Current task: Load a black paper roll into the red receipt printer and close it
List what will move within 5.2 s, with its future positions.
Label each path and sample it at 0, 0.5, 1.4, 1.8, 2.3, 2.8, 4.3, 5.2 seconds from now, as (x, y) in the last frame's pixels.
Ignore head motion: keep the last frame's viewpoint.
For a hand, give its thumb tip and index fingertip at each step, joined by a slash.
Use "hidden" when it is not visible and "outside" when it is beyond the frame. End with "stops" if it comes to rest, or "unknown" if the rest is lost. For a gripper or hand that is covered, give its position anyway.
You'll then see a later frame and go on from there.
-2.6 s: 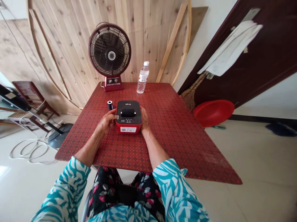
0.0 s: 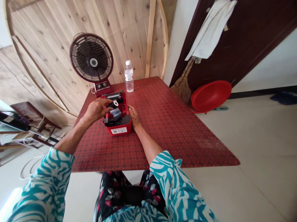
black paper roll: (114, 107) (96, 116) stops
black paper roll: (101, 110) (101, 110) (90, 107) (117, 111) (116, 113) (117, 116) stops
left hand: (111, 109)/(112, 104) (99, 118)/(96, 116) (91, 103)/(90, 98) (118, 113)/(121, 109) (117, 114)/(121, 112) (102, 104)/(102, 101) (105, 116)/(109, 115) (105, 120)/(105, 113)

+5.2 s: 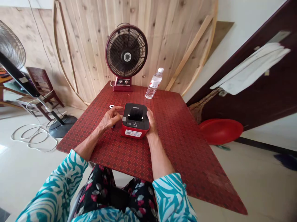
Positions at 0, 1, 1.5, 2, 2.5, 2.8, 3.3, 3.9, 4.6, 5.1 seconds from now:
black paper roll: (135, 116) (135, 116) (135, 116) (135, 116) (135, 116) (135, 116) (135, 115) (139, 113) (117, 100) (123, 105)
left hand: (122, 115)/(122, 108) (124, 118)/(124, 108) (124, 118)/(124, 112) (124, 119)/(124, 111) (125, 116)/(125, 110) (135, 113)/(137, 113) (133, 115)/(137, 116) (136, 114)/(140, 111) (114, 100)/(110, 96) (114, 104)/(112, 101)

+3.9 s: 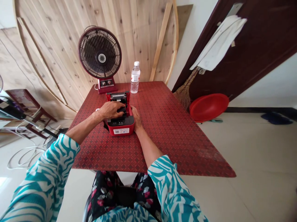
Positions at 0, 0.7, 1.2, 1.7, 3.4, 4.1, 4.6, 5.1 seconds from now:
black paper roll: (97, 110) (97, 110) (100, 107) hidden (118, 112) stops
black paper roll: (121, 112) (98, 104) (101, 108) stops
left hand: (122, 113)/(125, 109) (100, 104)/(95, 102) (101, 109)/(99, 106) unknown
right hand: (133, 107)/(128, 106) (132, 108)/(128, 106) (133, 108)/(128, 106) (132, 108)/(128, 106) (132, 106)/(128, 104) (132, 106)/(129, 104) (135, 94)/(127, 97) (136, 108)/(129, 110)

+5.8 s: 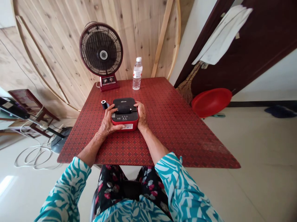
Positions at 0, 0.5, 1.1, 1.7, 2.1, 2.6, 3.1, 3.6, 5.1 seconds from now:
black paper roll: (124, 109) (124, 109) (124, 109) (124, 109) (124, 109) (124, 109) (124, 109) (124, 108) (98, 109)
right hand: (140, 105)/(134, 107) (139, 105)/(136, 101) (139, 105)/(134, 103) stops

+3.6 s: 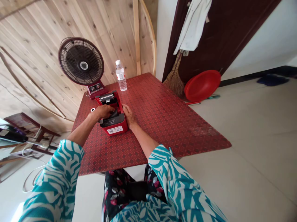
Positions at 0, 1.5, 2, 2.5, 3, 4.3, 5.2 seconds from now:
black paper roll: (113, 113) (89, 119) stops
black paper roll: (93, 110) (93, 110) (94, 112) (95, 112) (102, 108) (112, 117) (112, 117)
left hand: (108, 114)/(114, 115) (91, 120)/(89, 115) (95, 112)/(90, 106) (95, 112)/(92, 109) (103, 110)/(100, 102) (104, 120)/(112, 119) (97, 123)/(104, 116)

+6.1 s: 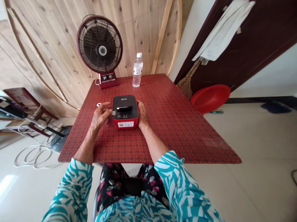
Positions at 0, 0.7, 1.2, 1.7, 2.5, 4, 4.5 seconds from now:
black paper roll: (125, 109) (125, 109) (125, 109) (125, 109) (125, 105) (105, 99) (105, 102)
left hand: (112, 110)/(111, 104) (113, 112)/(114, 104) (114, 113)/(115, 106) (113, 113)/(113, 105) (124, 108)/(128, 107) (105, 101)/(102, 99) (103, 101)/(99, 97)

